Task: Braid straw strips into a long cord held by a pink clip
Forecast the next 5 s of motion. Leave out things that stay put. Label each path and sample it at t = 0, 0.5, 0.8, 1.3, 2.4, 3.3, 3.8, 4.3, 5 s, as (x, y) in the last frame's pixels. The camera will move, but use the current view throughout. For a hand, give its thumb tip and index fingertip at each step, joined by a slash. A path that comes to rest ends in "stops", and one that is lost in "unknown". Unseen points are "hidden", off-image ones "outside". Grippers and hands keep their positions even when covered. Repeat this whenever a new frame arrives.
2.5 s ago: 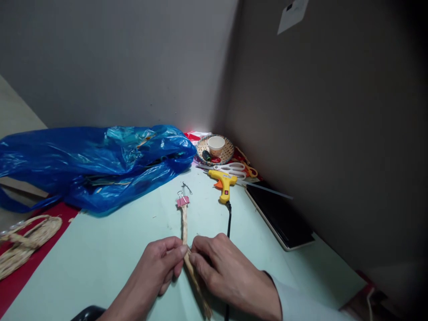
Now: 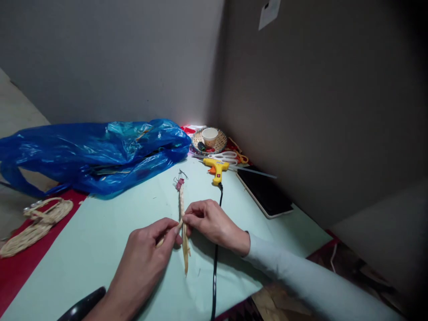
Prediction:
left hand: (181, 227)/(183, 237) (195, 246)/(194, 259) (189, 214)/(191, 220) (192, 218)/(189, 234) (191, 226)/(192, 228) (180, 225)/(177, 244) (182, 243)/(192, 243) (177, 220)/(180, 221) (191, 216)/(186, 236)
right hand: (186, 218)/(185, 229) (185, 223)/(183, 235) (184, 222)/(184, 233) (192, 219)/(194, 232) (185, 221)/(180, 224) (184, 223)/(188, 234) (184, 222)/(198, 236) (181, 221)/(184, 235) (190, 225)/(191, 240)

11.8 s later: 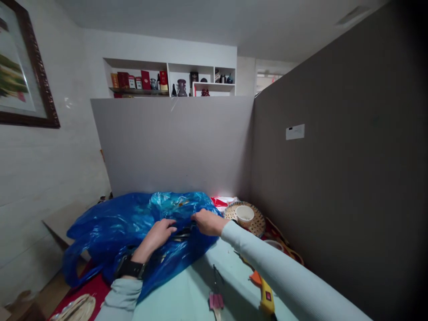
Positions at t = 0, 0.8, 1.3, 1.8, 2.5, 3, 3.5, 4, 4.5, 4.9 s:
straw braid with pink clip: (217, 313) (217, 313) (217, 313) (217, 313) (217, 313) (217, 313) (217, 313) outside outside outside
single straw strip: hidden hidden (172, 238) (172, 224) (185, 225) (228, 284) outside outside outside outside
left hand: (179, 226)/(178, 221) (169, 218)/(169, 210) (171, 222)/(172, 215) (169, 220)/(170, 214) (181, 218)/(179, 226) (207, 252)/(199, 266) outside outside outside outside
right hand: (195, 225)/(193, 224) (193, 248)/(193, 250) (172, 259)/(177, 255) (186, 225)/(182, 227) (189, 229)/(193, 238) (234, 282)/(232, 295) (241, 305)/outside outside outside outside

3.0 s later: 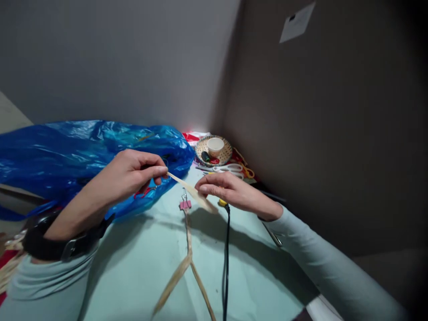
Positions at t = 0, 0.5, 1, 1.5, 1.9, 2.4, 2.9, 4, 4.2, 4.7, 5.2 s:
single straw strip: (193, 191) (220, 216) (214, 229) (211, 247) (209, 246) (208, 249) (201, 246) (193, 272) (194, 266) (194, 269) (201, 276)
left hand: (171, 169)/(164, 182) (191, 231)/(183, 227) (198, 263)/(187, 261) (193, 253)/(192, 258) (193, 254)/(194, 257) (196, 247)/(198, 252) (196, 249)/(192, 257) (193, 257)/(191, 263) (195, 257)/(194, 261) (196, 254)/(193, 265) (194, 253)/(190, 264)
right hand: (198, 188)/(196, 197) (204, 202)/(202, 217) (198, 237)/(204, 252) (193, 263)/(201, 268) (193, 259)/(194, 275) (192, 263)/(198, 275) (193, 272)/(205, 270) (197, 278)/(200, 293) (195, 274)/(201, 295) (194, 269)/(202, 292) (197, 256)/(197, 266)

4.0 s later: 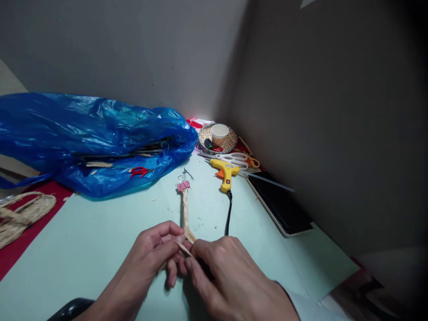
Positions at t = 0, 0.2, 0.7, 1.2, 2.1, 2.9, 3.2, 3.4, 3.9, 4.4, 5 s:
single straw strip: (187, 251) (188, 246) (188, 249) (196, 256) hidden hidden hidden hidden hidden hidden hidden
left hand: (188, 236)/(186, 242) (190, 236)/(189, 241) (191, 233)/(187, 245) (190, 233)/(184, 244) (185, 240)/(179, 255) (188, 234)/(179, 247) (186, 236)/(179, 252) (189, 237)/(177, 248) (186, 236)/(184, 244) (185, 232)/(179, 243) (185, 230)/(179, 252)
right hand: (190, 258)/(193, 275) (189, 254)/(194, 277) (187, 247)/(195, 274) (192, 234)/(192, 246) (189, 261)/(184, 266) (189, 267)/(187, 278) (195, 265)/(191, 276) (194, 264)/(191, 276) (189, 262)/(186, 270) (174, 277)/(176, 275) (168, 246)/(183, 250)

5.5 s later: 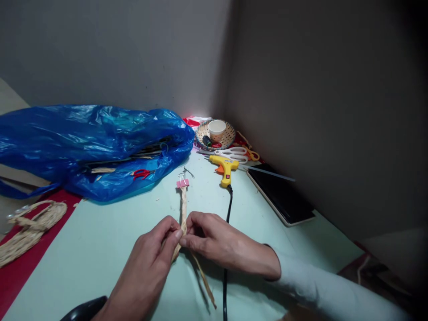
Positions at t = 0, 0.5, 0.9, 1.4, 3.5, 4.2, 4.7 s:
left hand: (183, 230)/(178, 247) (185, 228)/(181, 247) (184, 228)/(178, 243) (183, 229)/(181, 231) (179, 254)/(183, 245) (195, 230)/(191, 232) (192, 235)/(184, 245)
right hand: (183, 239)/(188, 242) (182, 240)/(188, 240) (178, 237)/(187, 240) (184, 237)/(188, 239) (187, 231)/(192, 240) (191, 230)/(189, 226) (197, 238)/(193, 238)

